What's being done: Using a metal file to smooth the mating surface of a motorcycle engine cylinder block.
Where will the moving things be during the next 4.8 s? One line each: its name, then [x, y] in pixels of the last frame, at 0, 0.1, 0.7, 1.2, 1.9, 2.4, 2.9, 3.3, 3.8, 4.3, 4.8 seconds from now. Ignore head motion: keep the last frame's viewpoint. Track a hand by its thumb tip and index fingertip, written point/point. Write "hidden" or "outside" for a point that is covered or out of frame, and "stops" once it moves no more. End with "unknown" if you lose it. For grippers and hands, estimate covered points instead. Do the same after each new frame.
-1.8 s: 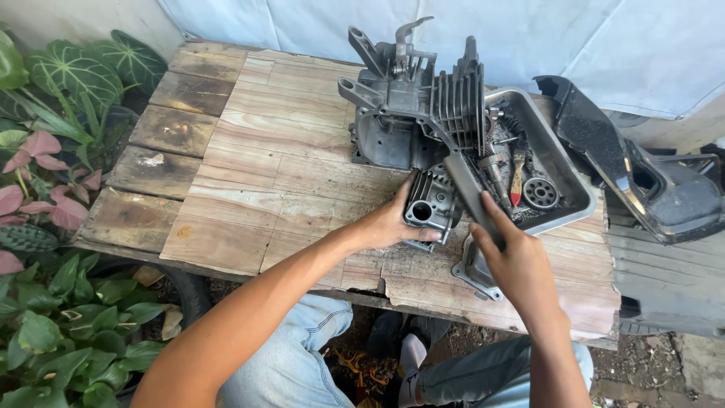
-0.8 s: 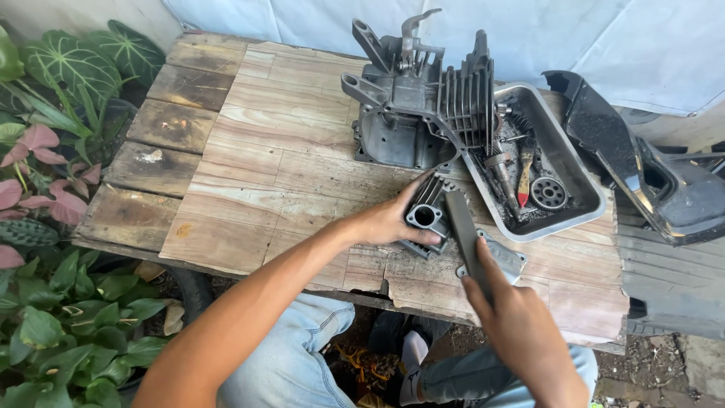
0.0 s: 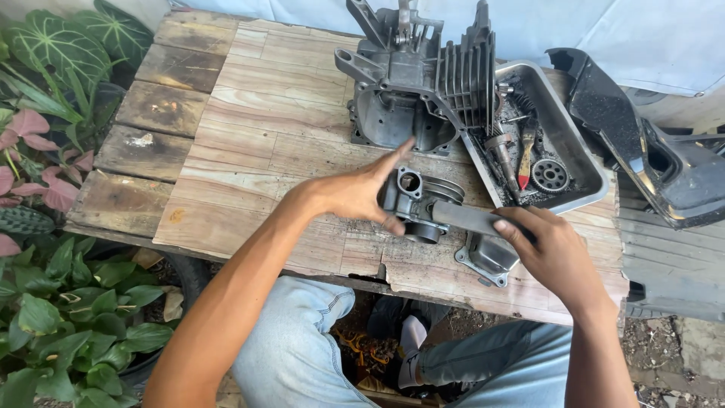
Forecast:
long flat gray wire brush: [493, 223] [490, 219] [484, 219] [482, 221] [494, 216] [491, 214] [480, 225] [474, 229] [470, 233] [477, 245] [466, 250]
left hand: [403, 234]/[411, 134] [393, 248]/[413, 147] [408, 239]/[410, 152] [394, 244]/[407, 152] [409, 233]/[407, 158] [426, 211]/[404, 157] [421, 191]/[394, 176] [416, 176]/[405, 153] [409, 174]/[390, 168] [451, 228]/[438, 150] [400, 233]/[433, 161]
right hand: [499, 227]/[497, 213] [495, 217]/[508, 206] [481, 220]/[509, 219] [484, 222]/[505, 219] [504, 235]/[503, 221] [486, 241]/[496, 214] [467, 250]/[494, 221] [462, 250]/[490, 217] [461, 249]/[485, 218] [487, 251]/[485, 232] [474, 256]/[471, 234]

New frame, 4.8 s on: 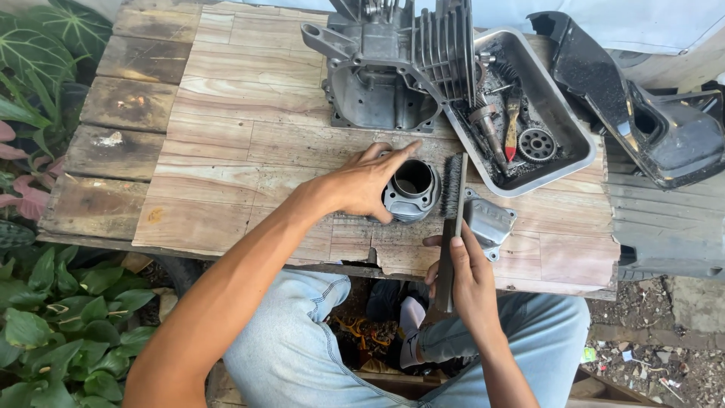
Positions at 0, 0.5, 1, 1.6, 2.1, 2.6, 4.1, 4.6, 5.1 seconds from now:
long flat gray wire brush: [452, 231] [450, 241] [440, 224] [441, 201] [442, 200] [441, 225] [441, 193] [431, 174] [433, 183]
left hand: [385, 219]/[413, 141] [378, 244]/[436, 170] [414, 217]/[420, 146] [409, 215]/[411, 149] [410, 222]/[403, 150] [415, 223]/[408, 142] [401, 224]/[402, 139] [402, 220]/[402, 143] [401, 221]/[398, 150]
right hand: [460, 237]/[457, 215] [451, 252]/[462, 219] [437, 233]/[453, 207] [439, 207]/[453, 180] [432, 216]/[454, 180] [430, 238]/[451, 201] [436, 221]/[440, 183] [431, 200]/[432, 167] [436, 208]/[431, 176]

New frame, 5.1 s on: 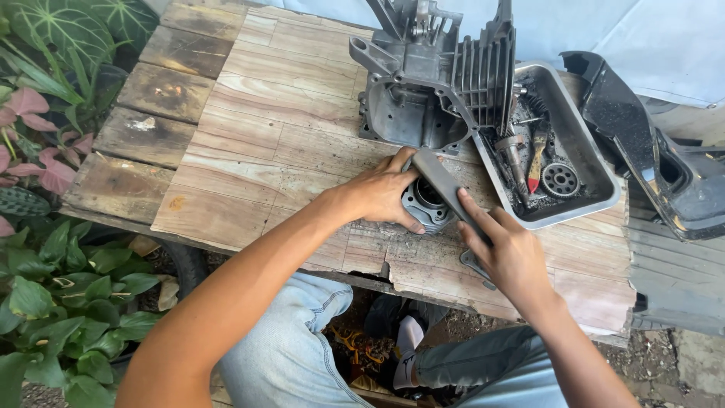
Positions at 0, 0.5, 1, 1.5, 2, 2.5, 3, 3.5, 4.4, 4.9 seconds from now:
long flat gray wire brush: [459, 202] [482, 200] [489, 169] [460, 183] [472, 172] [459, 176] [454, 183] [475, 169] [531, 174] [502, 178]
left hand: [423, 235]/[427, 165] [422, 240]/[411, 144] [422, 231]/[418, 145] [421, 234]/[426, 146] [421, 233]/[423, 151] [422, 234]/[427, 154] [421, 232]/[420, 143] [418, 234]/[423, 148] [418, 230]/[419, 144] [416, 230]/[415, 146]
right hand: [458, 226]/[458, 195] [500, 219]/[479, 188] [493, 154]/[499, 165] [459, 166]/[472, 178] [470, 150]/[477, 165] [462, 160]/[471, 172] [458, 161]/[467, 164] [474, 147]/[494, 151] [538, 150]/[551, 161] [510, 157]/[524, 160]

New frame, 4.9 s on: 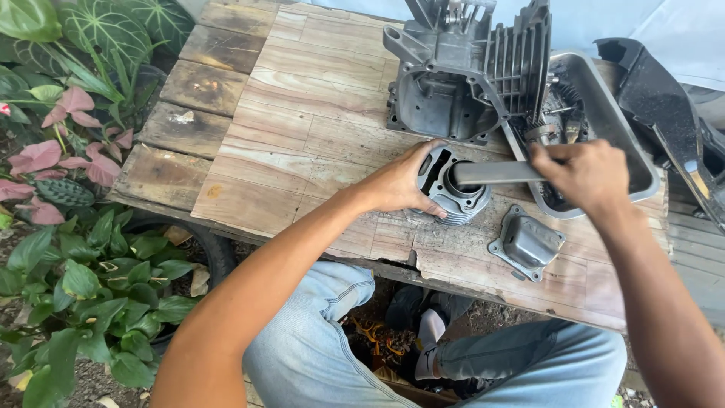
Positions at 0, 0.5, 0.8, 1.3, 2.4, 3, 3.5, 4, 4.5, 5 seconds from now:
long flat gray wire brush: [529, 171] [501, 171] [549, 161] [577, 159] [521, 164] [546, 153] [517, 157] [486, 180] [493, 217] [500, 237]
left hand: [441, 221]/[440, 138] [439, 219]/[438, 136] [440, 221]/[437, 137] [446, 221]/[438, 141] [445, 216]/[441, 141] stops
right hand: [538, 149]/[552, 153] [508, 149]/[518, 152] [559, 133]/[564, 137] [580, 141]/[582, 151] [527, 149]/[535, 157] [546, 137]/[551, 146] [530, 136]/[534, 153] [491, 201]/[489, 161] [493, 247]/[499, 203] [498, 273]/[500, 233]

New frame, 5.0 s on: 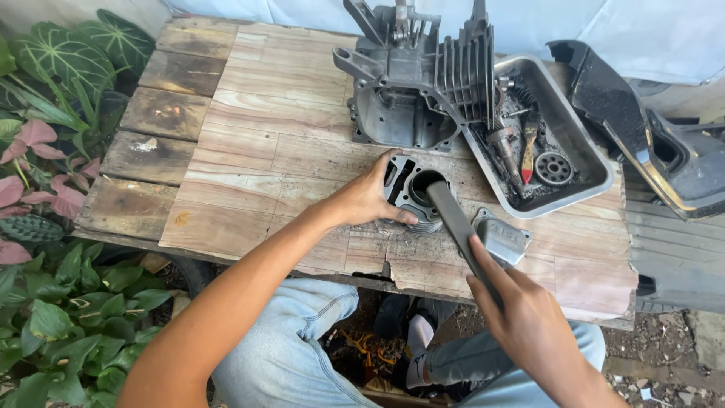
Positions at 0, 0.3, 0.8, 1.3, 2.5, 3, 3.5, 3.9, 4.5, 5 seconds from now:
long flat gray wire brush: [469, 246] [433, 191] [447, 198] [483, 225] [479, 241] [435, 199] [467, 211] [480, 219] [484, 204] [446, 190]
right hand: [469, 282]/[468, 242] [429, 213]/[428, 179] [447, 221]/[454, 184] [483, 260]/[491, 216] [493, 277]/[493, 228] [445, 225]/[441, 191] [474, 245]/[474, 197] [490, 255]/[488, 203] [496, 233]/[489, 199] [456, 215]/[450, 181]

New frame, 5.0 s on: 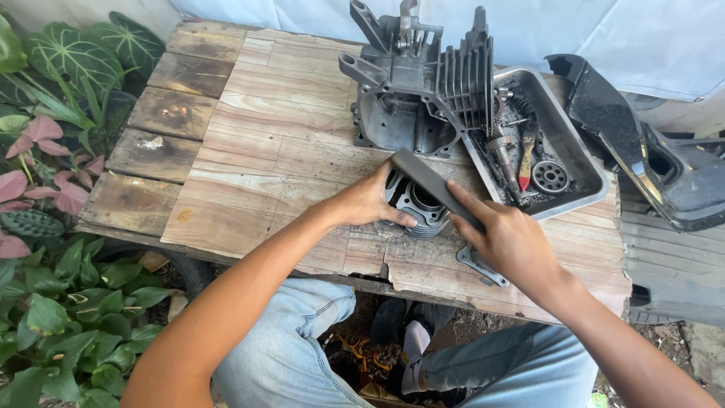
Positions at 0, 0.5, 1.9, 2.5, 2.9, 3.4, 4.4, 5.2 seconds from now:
gray finned engine cylinder block: [418, 201] [423, 201] [431, 196] stops
long flat gray wire brush: [446, 197] [467, 237] [448, 194] [449, 194] [451, 235] [453, 241] [464, 206] [450, 219]
left hand: [422, 227]/[402, 157] [440, 228]/[413, 152] [430, 229]/[417, 173] [433, 227]/[416, 174] [435, 229]/[415, 173] [439, 229]/[420, 171] [435, 230]/[415, 169] [430, 227]/[416, 172]
right hand: [455, 222]/[450, 189] [471, 272]/[482, 225] [439, 219]/[453, 185] [438, 218]/[454, 186] [443, 269]/[460, 231] [445, 276]/[465, 234] [456, 235]/[479, 199] [442, 254]/[457, 215]

